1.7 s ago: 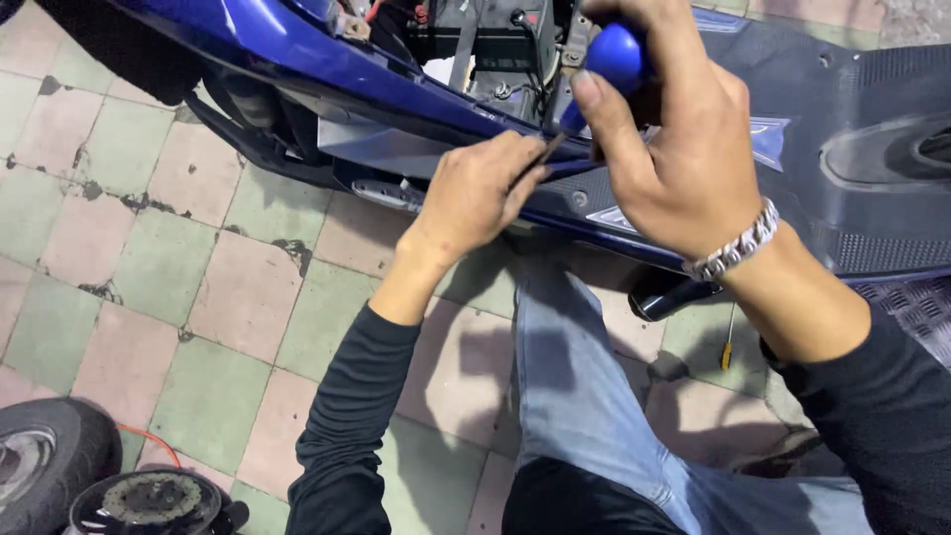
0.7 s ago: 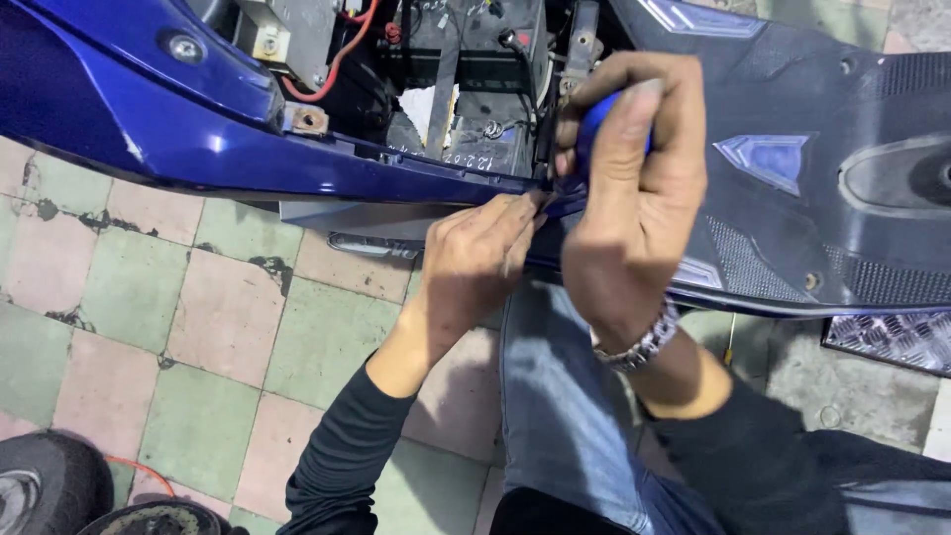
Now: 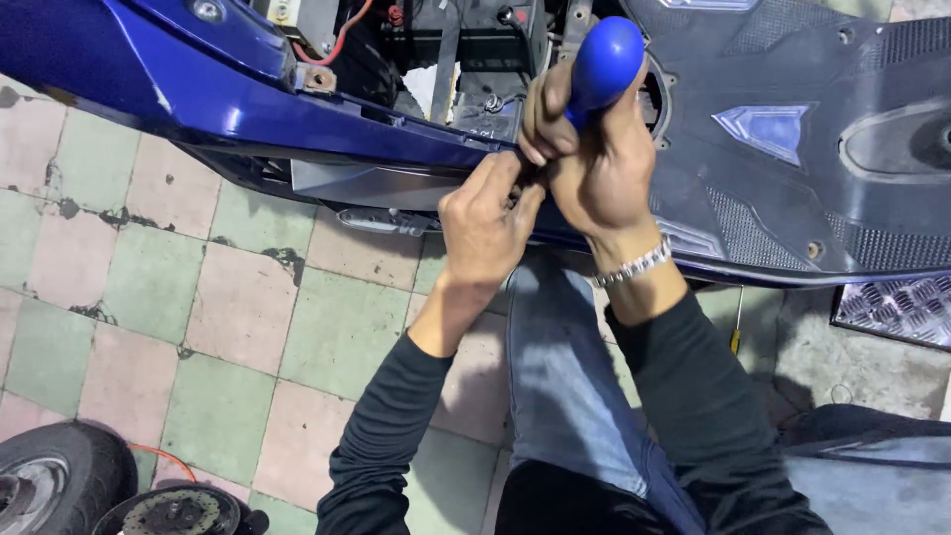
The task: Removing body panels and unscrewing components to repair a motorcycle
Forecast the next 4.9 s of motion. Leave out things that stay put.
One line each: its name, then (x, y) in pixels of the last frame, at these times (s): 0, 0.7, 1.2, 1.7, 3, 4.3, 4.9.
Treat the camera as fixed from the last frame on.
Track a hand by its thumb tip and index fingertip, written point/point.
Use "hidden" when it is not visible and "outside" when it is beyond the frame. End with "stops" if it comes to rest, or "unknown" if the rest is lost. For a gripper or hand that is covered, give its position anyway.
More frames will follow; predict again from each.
long blue-handled screwdriver: (585, 95) (568, 96) (543, 117) (562, 93) hidden (535, 97) (535, 110)
left hand: (535, 181)/(526, 169) (524, 180)/(526, 170) (528, 182)/(518, 187) (525, 180)/(530, 169) (539, 165)/(537, 160) (558, 160)/(520, 160) (533, 169)/(508, 176)
right hand: (613, 73)/(557, 107) (601, 96)/(550, 73) (571, 136)/(522, 110) (532, 142)/(535, 162) (490, 46)/(585, 65) (545, 103)/(551, 73) (499, 115)/(508, 42)

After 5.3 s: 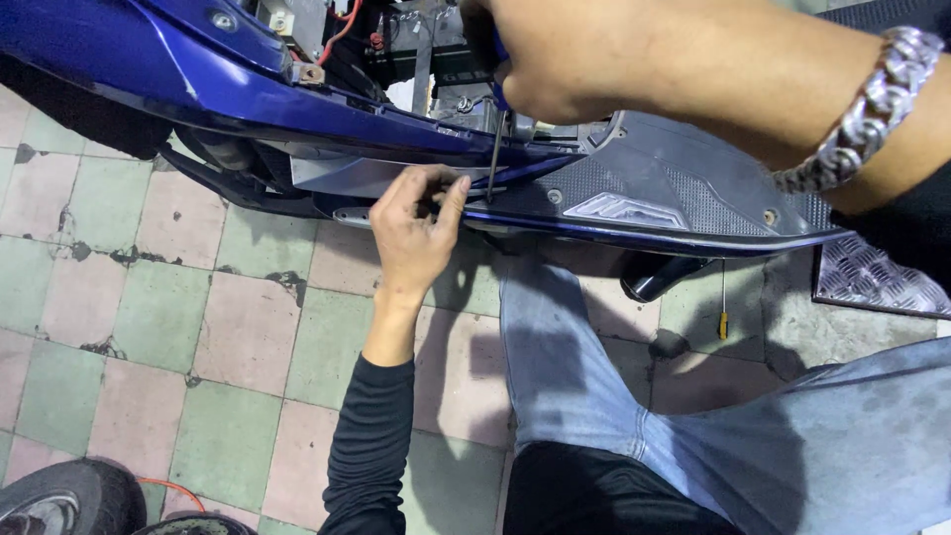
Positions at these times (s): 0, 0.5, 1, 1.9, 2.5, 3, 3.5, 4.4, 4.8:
long blue-handled screwdriver: (499, 92) (663, 122) outside (804, 332) (841, 315) (950, 277) outside (941, 252) (899, 247)
left hand: (465, 180)/(454, 180) (584, 231)/(581, 225) (711, 315)/(695, 308) (820, 278)/(806, 267) (769, 287)/(757, 289) (919, 290)/(897, 290) (922, 225)/(916, 241) (880, 222)/(880, 243) (837, 218)/(830, 225)

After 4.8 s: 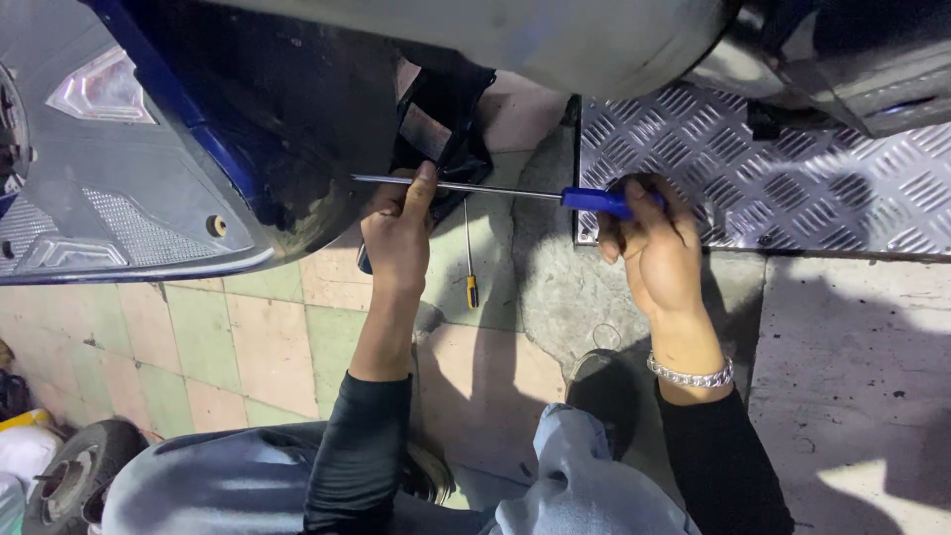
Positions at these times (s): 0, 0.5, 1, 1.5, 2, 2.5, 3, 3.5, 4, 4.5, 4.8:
long blue-handled screwdriver: (538, 195) (536, 192) (543, 186) (547, 180) (529, 157) (516, 141) (517, 153) (517, 161) stops
left hand: (426, 170)/(433, 178) (429, 173)/(433, 179) (433, 168)/(441, 179) (431, 167)/(438, 170) (456, 155)/(467, 178) (487, 141)/(483, 168) (484, 147)/(479, 177) (473, 149)/(471, 176) (457, 146)/(440, 177) (460, 148)/(434, 173) (453, 143)/(453, 137)
right hand: (634, 186)/(627, 190) (634, 177)/(626, 190) (641, 179)/(635, 176) (646, 188)/(646, 163) (606, 136)/(626, 155) (570, 126)/(571, 91) (603, 148)/(596, 148) (608, 170)/(598, 137) (625, 116)/(579, 103) (591, 115)/(596, 142) (597, 120)/(565, 132)

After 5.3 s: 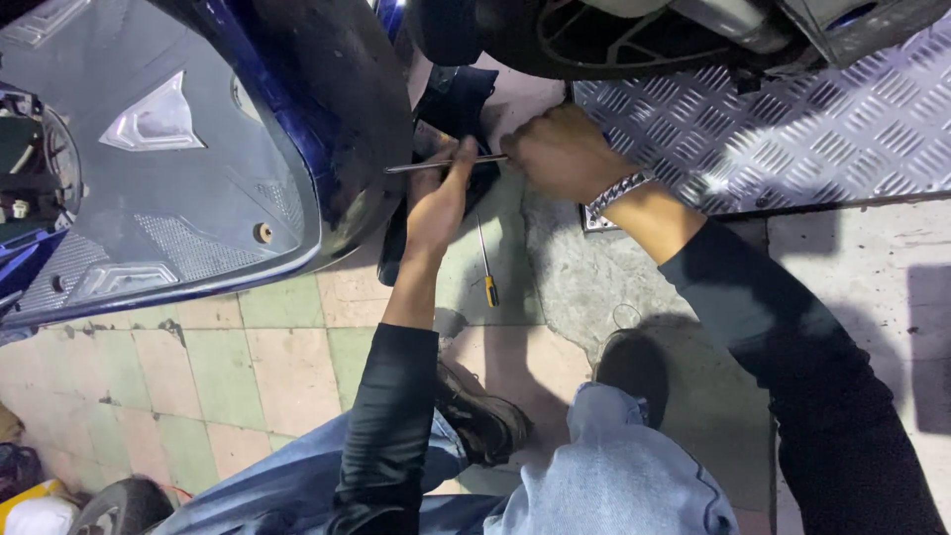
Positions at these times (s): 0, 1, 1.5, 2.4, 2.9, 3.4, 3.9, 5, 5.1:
long blue-handled screwdriver: (523, 156) (520, 166) (566, 182) (549, 213) (543, 228) (563, 187) (542, 191) (522, 191) (519, 193)
left hand: (462, 148)/(465, 163) (427, 190)/(424, 206) (398, 182)/(398, 184) (180, 305)/(223, 323) (491, 211)/(501, 215) (471, 182)/(463, 218) (430, 181)/(430, 209) (455, 173)/(459, 214) (452, 174)/(454, 205)
right hand: (517, 155)/(526, 163) (513, 162)/(517, 161) (584, 191)/(572, 185) (523, 211)/(548, 227) (508, 228)/(527, 237) (628, 192)/(621, 173) (601, 188)/(596, 188) (568, 197)/(561, 197) (565, 199)/(566, 184)

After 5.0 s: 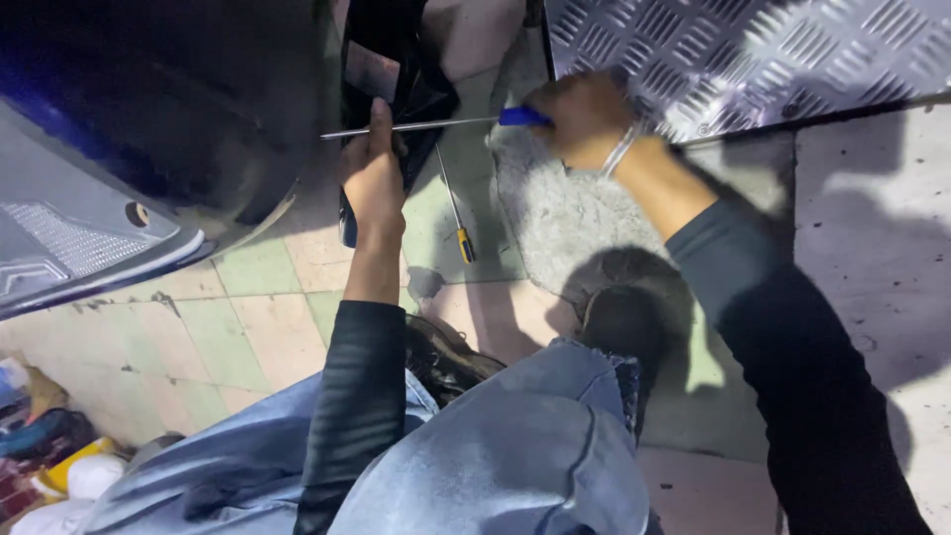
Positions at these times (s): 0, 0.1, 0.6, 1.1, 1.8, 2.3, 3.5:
left hand: (379, 105)/(394, 158) (380, 107)/(392, 147) (393, 120)/(399, 143) (395, 93)/(414, 119) (406, 109)/(410, 143) (409, 113)/(410, 141) (409, 124)/(394, 145)
right hand: (535, 122)/(528, 123) (529, 125)/(529, 105) (444, 127)/(444, 121) (427, 127)/(446, 144) (442, 127)/(444, 123) (445, 122)/(452, 133) (455, 124)/(455, 126)

